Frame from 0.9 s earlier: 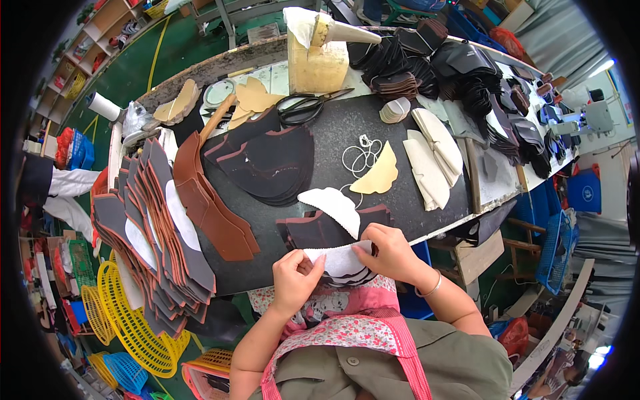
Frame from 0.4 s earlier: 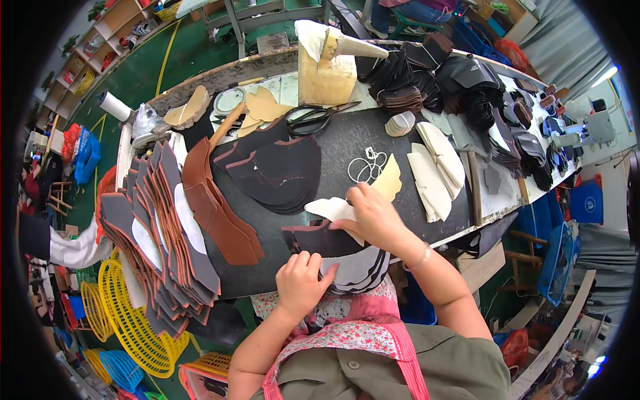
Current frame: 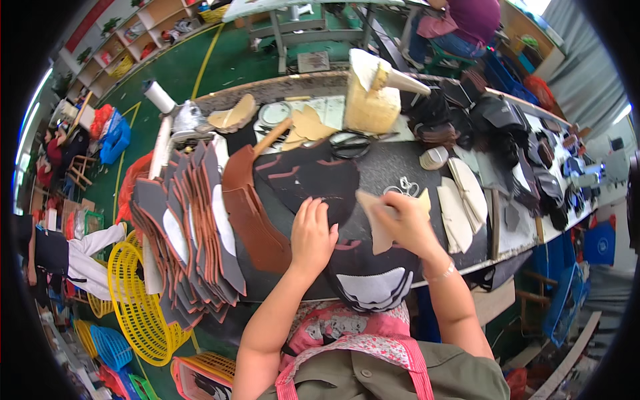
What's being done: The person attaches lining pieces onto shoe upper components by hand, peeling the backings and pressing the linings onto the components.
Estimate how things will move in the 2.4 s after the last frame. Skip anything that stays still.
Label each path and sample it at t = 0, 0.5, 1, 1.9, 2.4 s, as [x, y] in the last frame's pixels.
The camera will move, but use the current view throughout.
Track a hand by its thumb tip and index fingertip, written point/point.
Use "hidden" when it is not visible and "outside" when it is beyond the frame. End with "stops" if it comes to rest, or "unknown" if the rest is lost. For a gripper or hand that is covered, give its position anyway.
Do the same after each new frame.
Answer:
white scalloped lining piece: [376, 220] [443, 213] [357, 254] [365, 251] [396, 268]
dark shoe upper piece: [324, 187] [372, 262] [330, 269] stops
left hand: [338, 227]/[329, 212] [372, 293]/[377, 275] [366, 270]/[342, 244] [392, 283]/[389, 277] [386, 283]/[387, 279]
right hand: [379, 212]/[386, 208] [457, 220]/[462, 213] [397, 280]/[396, 285] [400, 265]/[406, 275] [420, 274]/[414, 262]

